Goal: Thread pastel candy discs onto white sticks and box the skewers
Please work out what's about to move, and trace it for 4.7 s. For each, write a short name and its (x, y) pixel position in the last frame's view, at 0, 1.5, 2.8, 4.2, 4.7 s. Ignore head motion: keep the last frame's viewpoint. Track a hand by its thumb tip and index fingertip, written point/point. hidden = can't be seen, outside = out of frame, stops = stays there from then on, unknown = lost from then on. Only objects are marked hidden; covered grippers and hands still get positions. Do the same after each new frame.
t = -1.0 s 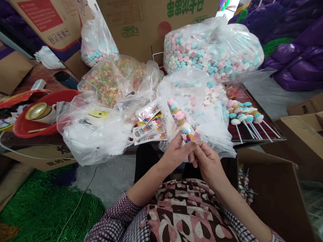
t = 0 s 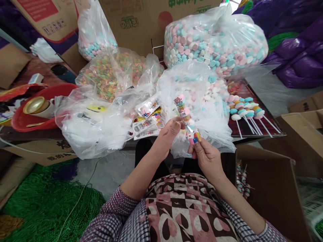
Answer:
pastel candy skewer with pink top: (187, 120) (190, 128) (142, 111) (152, 115) (175, 124)
clear printed candy wrapper: (186, 118) (191, 127) (142, 109) (153, 114) (176, 123)
gold twist tie: hidden hidden (162, 113) (156, 128) (165, 137)
left hand: (182, 122)/(188, 123) (183, 142)/(184, 152) (143, 119)/(148, 127) (152, 124)/(154, 134) (165, 132)/(162, 147)
right hand: (193, 141)/(188, 147) (179, 133)/(181, 128) (165, 114)/(165, 114) (158, 130)/(158, 132) (164, 140)/(159, 134)

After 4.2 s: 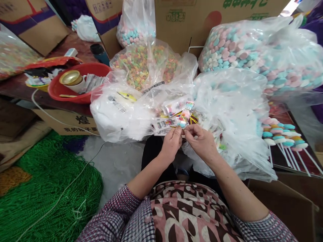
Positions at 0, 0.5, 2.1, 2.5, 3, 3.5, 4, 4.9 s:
pastel candy skewer with pink top: (185, 116) (212, 132) (197, 123) (208, 131) (265, 173) hidden hidden hidden
clear printed candy wrapper: (186, 114) (214, 131) (198, 121) (209, 130) (265, 172) hidden hidden hidden
gold twist tie: (185, 129) (197, 141) (198, 145) (200, 150) hidden hidden hidden hidden
clear printed candy wrapper: hidden hidden (179, 105) (179, 105) (179, 105) (178, 103) (178, 103) (233, 142)
left hand: (183, 124)/(180, 135) (197, 137)/(191, 151) (181, 116)/(205, 141) (211, 145)/(209, 148) (218, 158)/(221, 147) (172, 118)/(167, 118) (169, 115)/(167, 116) (225, 155)/(221, 153)
right hand: (186, 132)/(185, 133) (196, 144)/(189, 137) (205, 143)/(205, 146) (203, 152)/(203, 158) (271, 184)/(265, 184) unknown

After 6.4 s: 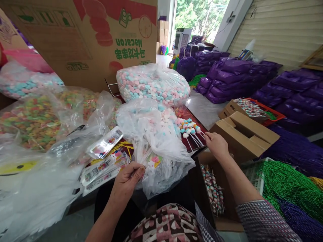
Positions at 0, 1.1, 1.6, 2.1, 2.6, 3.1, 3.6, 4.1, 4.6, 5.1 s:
clear printed candy wrapper: (153, 162) (140, 169) (140, 176) (140, 177) (141, 178) (143, 179) (144, 179) (143, 184) (122, 158) (122, 161)
pastel candy skewer with blue top: (196, 128) (178, 155) (172, 164) (173, 163) (174, 165) (173, 166) (168, 171) (167, 174) (154, 161) (143, 162)
left hand: (144, 167)/(144, 172) (130, 170)/(135, 171) (132, 173)/(137, 174) (134, 173)/(138, 174) (135, 173)/(139, 174) (137, 174)/(141, 174) (138, 173)/(141, 173) (139, 175)/(141, 175) (135, 158)/(113, 138) (129, 153)/(134, 149)
right hand: (206, 135)/(204, 134) (196, 160)/(194, 157) (193, 165)/(191, 163) (194, 165)/(192, 161) (194, 167)/(192, 164) (193, 167)/(192, 164) (190, 172)/(190, 170) (187, 177)/(192, 182) (173, 176)/(172, 179) (160, 180)/(157, 177)

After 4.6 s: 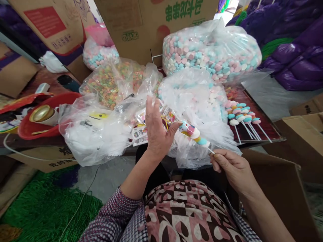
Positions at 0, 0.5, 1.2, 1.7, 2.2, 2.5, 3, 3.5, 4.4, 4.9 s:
clear printed candy wrapper: (173, 119) (177, 121) (164, 123) (163, 121) (163, 123) (168, 126) (158, 124) (161, 123) (166, 122) (166, 127)
pastel candy skewer with blue top: (194, 134) (186, 131) (179, 136) (177, 134) (176, 135) (176, 133) (173, 136) (175, 139) (175, 133) (175, 135)
left hand: (183, 123)/(164, 100) (181, 115)/(182, 115) (170, 118)/(178, 122) (176, 121)/(177, 119) (173, 123)/(175, 117) (179, 131)/(181, 120) (157, 114)/(164, 118) (164, 120)/(172, 124) (187, 138)/(187, 131) (183, 131)/(184, 137)
right hand: (214, 154)/(210, 157) (199, 152)/(194, 150) (192, 154)/(189, 162) (190, 150)/(188, 151) (190, 150)/(187, 152) (190, 150)/(186, 151) (190, 151)/(188, 151) (189, 154)/(187, 162) (189, 149)/(186, 154) (189, 150)/(186, 155)

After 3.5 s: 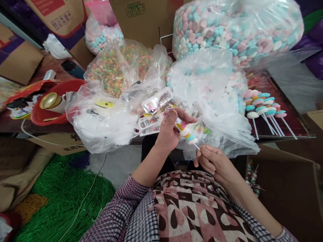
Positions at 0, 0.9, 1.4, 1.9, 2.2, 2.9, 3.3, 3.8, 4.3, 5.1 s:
clear printed candy wrapper: (172, 113) (175, 112) (176, 117) (167, 117) (168, 118) (176, 114) (177, 118) (175, 120) (172, 126) (179, 123)
left hand: (175, 109)/(184, 114) (200, 130)/(199, 122) (195, 122)/(195, 129) (168, 108)/(176, 109) (172, 111)/(179, 109) (193, 126)/(195, 121) (190, 123)/(191, 123) (179, 115)/(184, 116) (176, 116)/(181, 116) (179, 120)/(183, 111)
right hand: (199, 147)/(196, 155) (200, 142)/(194, 147) (199, 143)/(194, 147) (197, 145)/(195, 144) (199, 146)/(195, 150) (197, 143)/(194, 144) (198, 144)/(193, 146) (196, 146)/(192, 147) stops

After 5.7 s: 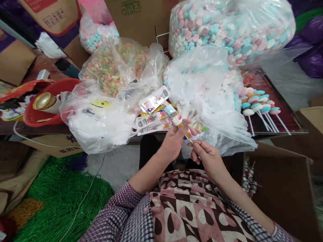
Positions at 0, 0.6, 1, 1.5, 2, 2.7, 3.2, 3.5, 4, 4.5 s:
clear printed candy wrapper: (178, 120) (183, 116) (184, 120) (180, 120) (181, 121) (195, 130) (203, 125) (161, 112) (143, 110) (142, 109)
pastel candy skewer with blue top: (180, 124) (184, 117) (184, 120) (180, 120) (181, 121) (195, 131) (203, 125) (161, 113) (144, 111) (142, 110)
left hand: (189, 124)/(190, 124) (192, 131)/(192, 138) (195, 141)/(189, 148) (193, 140)/(190, 146) (194, 127)/(192, 121) (201, 150)/(201, 160) (190, 139)/(188, 142) (162, 122)/(163, 129) (147, 116)/(153, 125) (147, 117)/(153, 124)
right hand: (192, 143)/(188, 146) (198, 141)/(192, 142) (200, 139)/(197, 145) (197, 140)/(191, 137) (198, 143)/(191, 136) (211, 131)/(194, 123) (186, 130)/(191, 125) (168, 115)/(167, 114) (174, 108)/(174, 107) (173, 107)/(173, 108)

